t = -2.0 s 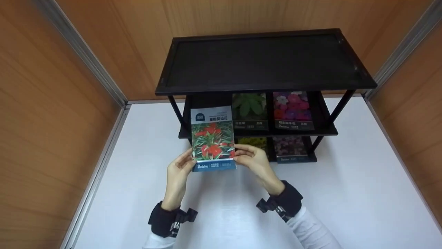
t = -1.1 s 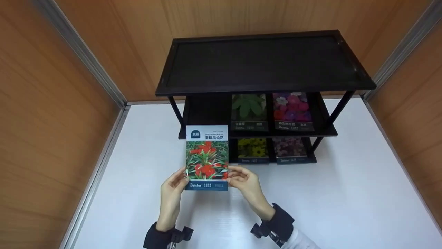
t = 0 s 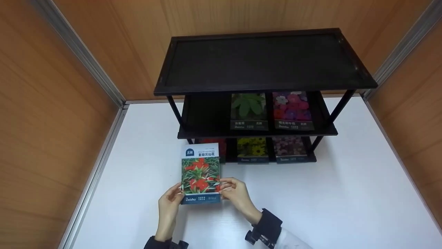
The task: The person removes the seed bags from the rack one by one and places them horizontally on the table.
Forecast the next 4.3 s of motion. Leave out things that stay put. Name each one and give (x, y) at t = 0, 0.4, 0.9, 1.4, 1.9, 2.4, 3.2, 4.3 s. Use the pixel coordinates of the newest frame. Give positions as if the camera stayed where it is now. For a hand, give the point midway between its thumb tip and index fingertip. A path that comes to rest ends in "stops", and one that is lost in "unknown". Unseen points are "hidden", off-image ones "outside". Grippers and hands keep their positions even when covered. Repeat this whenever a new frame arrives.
seed packet with red flowers and white header: (201, 173) (198, 176) (195, 179) (192, 184) (190, 188) stops
left hand: (178, 189) (176, 191) (173, 193) (170, 198) (168, 202) (169, 205) (168, 202) (189, 196)
right hand: (216, 187) (212, 189) (209, 191) (205, 196) (203, 200) (203, 202) (202, 204) (220, 190)

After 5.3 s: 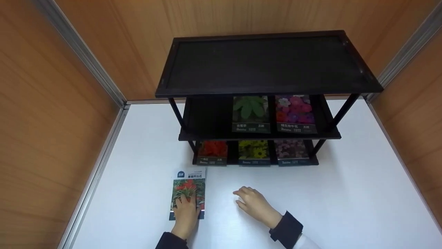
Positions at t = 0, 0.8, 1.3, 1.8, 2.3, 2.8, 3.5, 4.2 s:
seed packet with red flowers and white header: (189, 193) (170, 194) (160, 193) (154, 193) stops
left hand: (195, 201) (176, 201) (165, 201) (159, 201) (159, 200) (174, 186) (200, 169) (223, 139)

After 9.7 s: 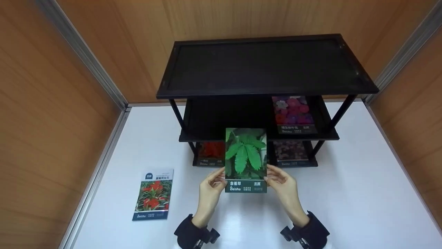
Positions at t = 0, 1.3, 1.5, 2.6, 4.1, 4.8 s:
green seed packet with leaf picture: (246, 160) (233, 178) (230, 179) (213, 181) (194, 190) (190, 192)
left hand: (222, 175) (210, 194) (207, 194) (190, 197) (171, 202) (167, 205)
right hand: (264, 173) (250, 189) (247, 189) (228, 190) (207, 198) (202, 200)

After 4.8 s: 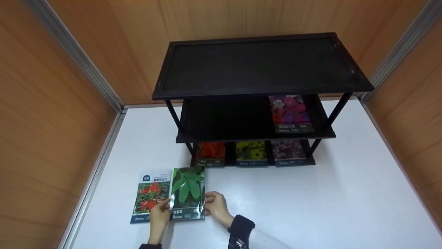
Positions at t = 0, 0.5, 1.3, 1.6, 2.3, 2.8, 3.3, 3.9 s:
left hand: (165, 207) (165, 208) (168, 207) (167, 206) (184, 192) (204, 179) (230, 160) (255, 137)
right hand: (201, 201) (200, 203) (201, 202) (201, 201) (218, 192) (239, 174) (267, 156) (303, 127)

